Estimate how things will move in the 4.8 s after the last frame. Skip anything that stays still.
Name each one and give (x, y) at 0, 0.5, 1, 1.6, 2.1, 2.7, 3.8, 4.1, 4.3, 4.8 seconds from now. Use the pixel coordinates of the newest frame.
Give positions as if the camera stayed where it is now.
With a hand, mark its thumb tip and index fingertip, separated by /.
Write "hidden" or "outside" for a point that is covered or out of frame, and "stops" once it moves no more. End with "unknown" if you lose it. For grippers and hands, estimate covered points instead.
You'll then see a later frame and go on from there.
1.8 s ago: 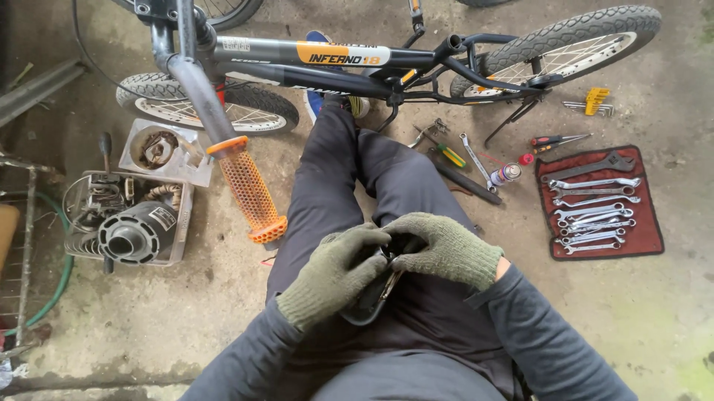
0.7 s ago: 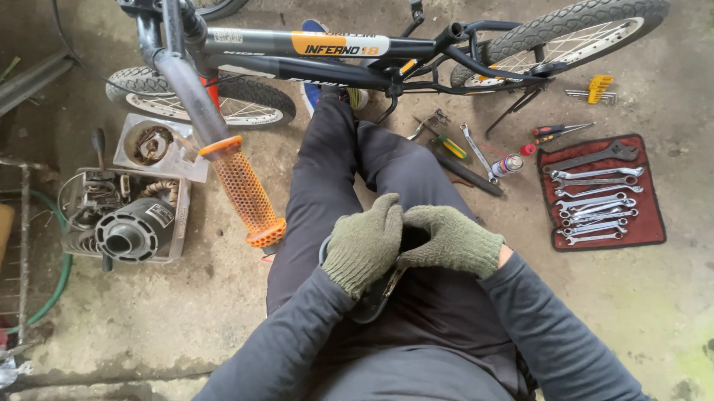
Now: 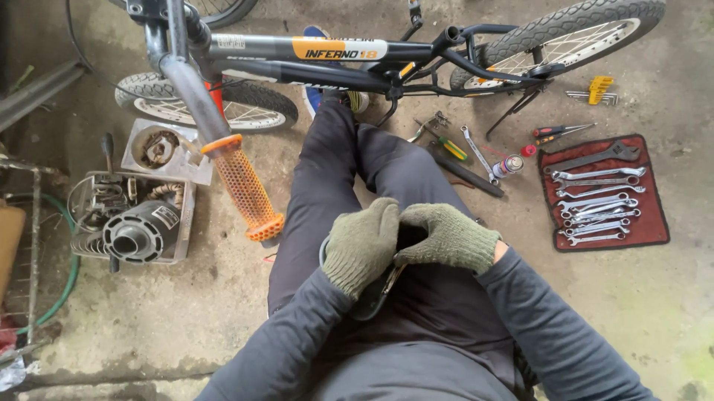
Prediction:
left hand: (392, 208)/(394, 201) (415, 202)/(407, 202) (419, 205)/(425, 202) (366, 224)/(377, 204) (437, 202)/(424, 194) (400, 217)/(411, 219) (422, 209)/(410, 188) (420, 213)/(406, 202) (424, 198)/(410, 191) (415, 201)/(412, 206)
right hand: (392, 261)/(391, 228) (397, 258)/(402, 229) (384, 258)/(398, 230) (396, 267)/(383, 229) (393, 264)/(392, 232) (391, 262)/(395, 232) (408, 269)/(404, 239) (405, 269)/(402, 238) (408, 264)/(401, 233) (389, 265)/(395, 234)

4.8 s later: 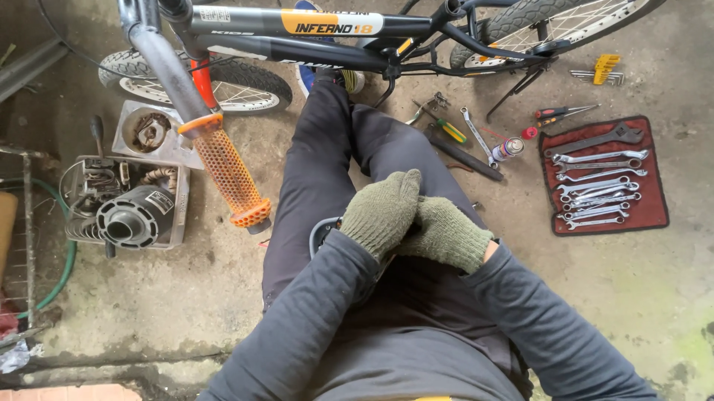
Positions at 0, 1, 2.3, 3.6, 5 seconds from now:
left hand: (414, 183)/(411, 189) (375, 210)/(388, 174) (379, 261)/(373, 231) (375, 266)/(368, 236) (379, 264)/(374, 232)
right hand: (387, 249)/(393, 218) (385, 251)/(383, 221) (398, 257)/(383, 221) (396, 264)/(380, 226) (402, 259)/(391, 222)

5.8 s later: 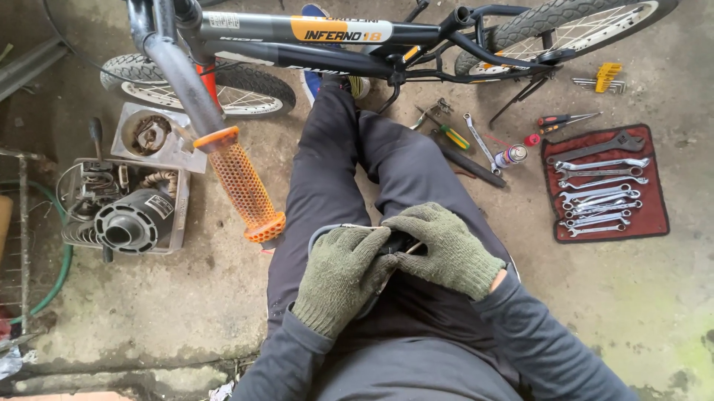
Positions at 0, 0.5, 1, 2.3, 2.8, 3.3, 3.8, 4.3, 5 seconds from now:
black bicycle saddle with metal clamp: (379, 256) (376, 255) (373, 263) (368, 253) (368, 254) (369, 261) (369, 263) (368, 261) (364, 257)
left hand: (394, 261)/(394, 227) (391, 253)/(395, 226) (387, 243)/(392, 222) (392, 258)/(366, 202) (386, 263)/(375, 219) (365, 252)/(373, 224) (366, 250)/(375, 230) (385, 275)/(378, 249) (381, 267)/(367, 225)
right hand: (391, 260)/(386, 223) (384, 257)/(381, 231) (381, 258)/(380, 225) (387, 249)/(368, 217) (389, 248)/(379, 226) (391, 249)/(382, 228) (393, 251)/(381, 232) (393, 259)/(380, 232) (391, 257)/(365, 229)

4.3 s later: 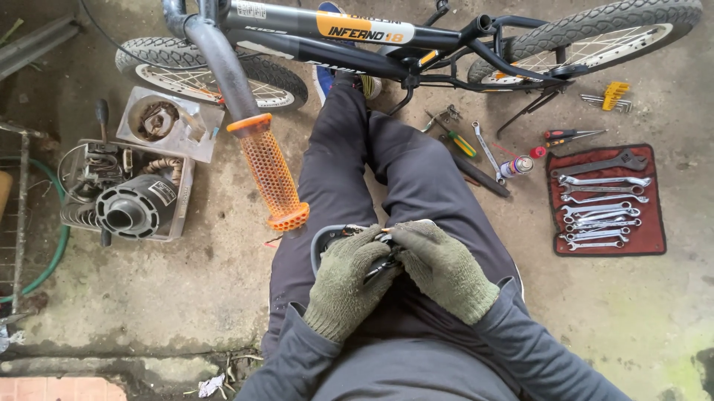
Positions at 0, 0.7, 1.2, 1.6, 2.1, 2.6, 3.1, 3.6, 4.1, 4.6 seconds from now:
left hand: (393, 275)/(388, 248) (390, 266)/(379, 224) (393, 264)/(382, 228) (391, 269)/(380, 211) (392, 257)/(390, 219) (384, 245)/(386, 221) (385, 250)/(383, 222) (380, 259)/(381, 224) stops
right hand: (402, 259)/(391, 232) (400, 257)/(377, 227) (384, 248)/(370, 230) (395, 245)/(380, 230) (398, 248)/(387, 229) (399, 259)/(392, 244) (393, 258)/(392, 250) (391, 260)/(392, 247) (389, 256)/(390, 247) (382, 260)/(387, 248)

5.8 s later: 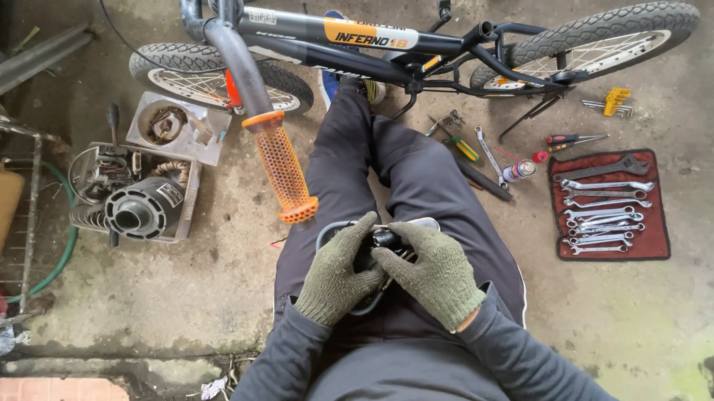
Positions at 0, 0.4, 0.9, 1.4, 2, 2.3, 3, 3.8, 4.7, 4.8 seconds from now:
left hand: (383, 270)/(373, 210) (386, 264)/(379, 217) (393, 265)/(389, 225) (391, 275)/(388, 227) (385, 283)/(379, 221) (385, 282)/(380, 221) (391, 278)/(390, 225) (390, 270)/(387, 225) (372, 265)/(366, 216) (374, 266)/(368, 215)
right hand: (375, 254)/(384, 225) (376, 254)/(381, 224) (378, 254)/(390, 228) (371, 254)/(381, 246) (370, 260)/(382, 253) (364, 262)/(379, 248) (408, 251)/(425, 278) (383, 258)/(399, 265) (400, 259)/(390, 233) (401, 258)/(397, 225)

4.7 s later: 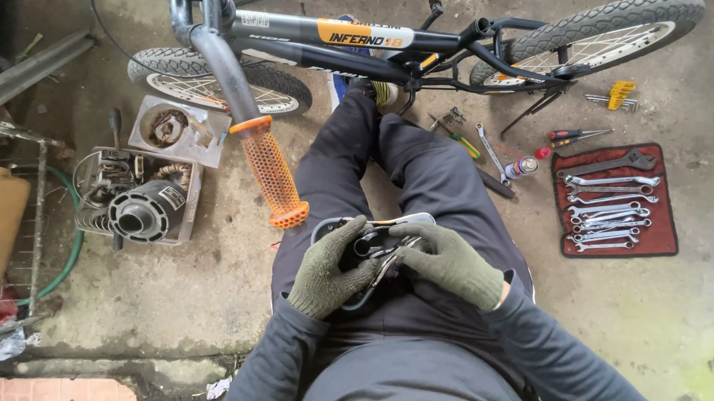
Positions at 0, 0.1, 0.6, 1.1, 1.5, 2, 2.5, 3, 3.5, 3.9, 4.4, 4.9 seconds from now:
black bicycle saddle with metal clamp: (371, 252) (371, 252) (375, 252) (375, 253) (374, 254) (375, 252) (377, 254) (375, 253) (374, 249) (376, 232) (377, 227) (378, 220)
left hand: (373, 267)/(365, 218) (375, 267)/(368, 217) (386, 270)/(374, 221) (385, 271)/(367, 213) (382, 271)/(369, 215) (378, 266)/(367, 212) (378, 270)/(372, 226) (383, 270)/(383, 234) (385, 269)/(382, 226) (371, 250)/(361, 220) (383, 259)/(373, 211) (385, 250)/(368, 202)
right hand: (401, 261)/(391, 234) (402, 259)/(398, 226) (392, 266)/(384, 219) (389, 264)/(379, 224) (390, 264)/(379, 228) (389, 264)/(381, 217) (404, 272)/(387, 228) (393, 274)/(382, 229) (390, 275)/(384, 227) (395, 262)/(392, 210) (397, 235)/(403, 206) (398, 231)/(409, 199)

